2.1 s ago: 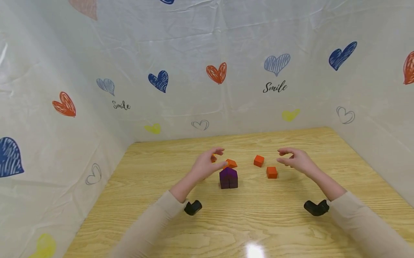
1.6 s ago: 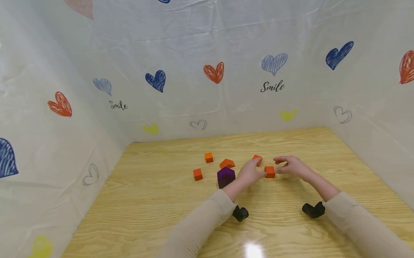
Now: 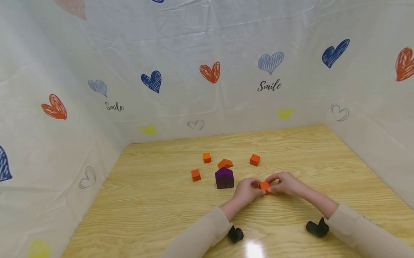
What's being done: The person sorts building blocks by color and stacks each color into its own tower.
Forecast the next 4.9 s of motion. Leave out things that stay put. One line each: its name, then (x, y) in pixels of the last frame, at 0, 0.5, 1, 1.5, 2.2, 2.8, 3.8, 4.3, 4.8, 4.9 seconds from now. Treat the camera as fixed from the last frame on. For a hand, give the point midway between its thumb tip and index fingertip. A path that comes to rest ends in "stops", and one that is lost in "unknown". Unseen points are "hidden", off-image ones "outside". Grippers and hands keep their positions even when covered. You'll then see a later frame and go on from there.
orange cube block: (255, 160) (255, 160) (255, 160) (255, 160) (254, 161) (254, 161) (266, 170) (271, 178) (273, 185) (274, 186)
right hand: (266, 189) (263, 191) (264, 189) (260, 157) (254, 159) (254, 160) (268, 171) (273, 180) (275, 188) (275, 189)

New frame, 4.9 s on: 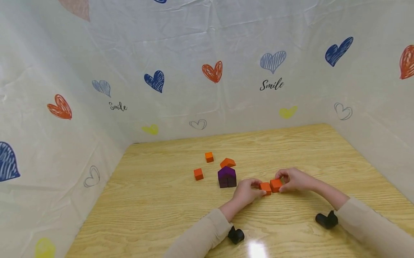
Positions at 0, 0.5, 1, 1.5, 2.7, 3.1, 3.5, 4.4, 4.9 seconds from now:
left hand: (264, 190) (264, 190) (264, 190) (264, 190) (241, 161) (205, 156) (196, 169) (195, 175) (194, 169)

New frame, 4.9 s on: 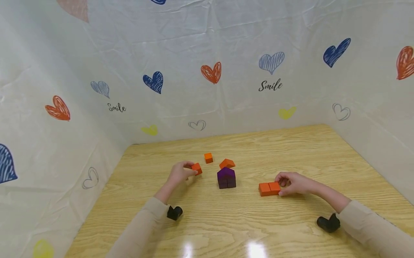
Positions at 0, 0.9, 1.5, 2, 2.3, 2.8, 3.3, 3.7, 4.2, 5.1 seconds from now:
orange cube block: (197, 168) (215, 156) (249, 166) (269, 178) (272, 180) (277, 182) stops
left hand: (194, 169) (213, 157) (248, 166) (268, 179) (272, 181) (276, 184) (276, 184) (276, 184) (276, 182) (228, 131)

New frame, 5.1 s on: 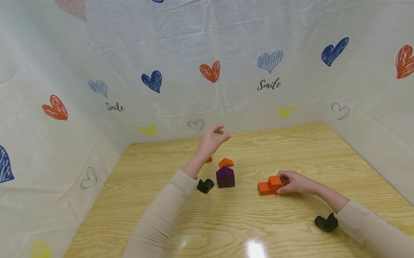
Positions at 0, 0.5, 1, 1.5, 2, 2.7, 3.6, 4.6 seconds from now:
light orange cube block: (209, 159) (209, 159) (209, 159) (206, 156) (207, 156) (206, 148) (225, 150) (258, 173)
left hand: (227, 131) (208, 141) (207, 153) (206, 157) (206, 157) (205, 149) (226, 151) (259, 175)

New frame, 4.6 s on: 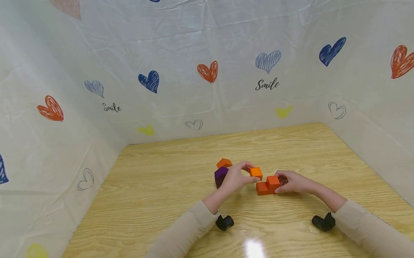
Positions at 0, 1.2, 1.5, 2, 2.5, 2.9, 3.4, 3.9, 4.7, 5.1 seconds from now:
light orange cube block: (256, 173) (263, 183) stops
left hand: (257, 175) (264, 185) (264, 185) (259, 190) (259, 190) (259, 190) (260, 190) (260, 189) (256, 180) (241, 156)

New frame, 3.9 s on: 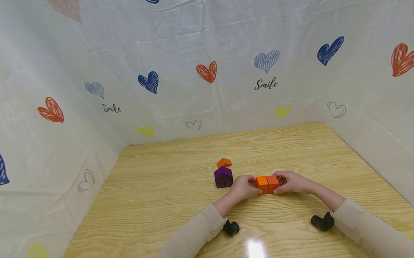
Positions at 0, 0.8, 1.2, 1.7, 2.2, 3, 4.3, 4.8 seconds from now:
orange triangular block: (224, 163) (224, 163) (224, 163) (224, 163) (226, 162) (220, 159) (242, 153) (260, 165)
left hand: (259, 189) (256, 180) (241, 155) (224, 151) (225, 160) (217, 161) (241, 155) (259, 167)

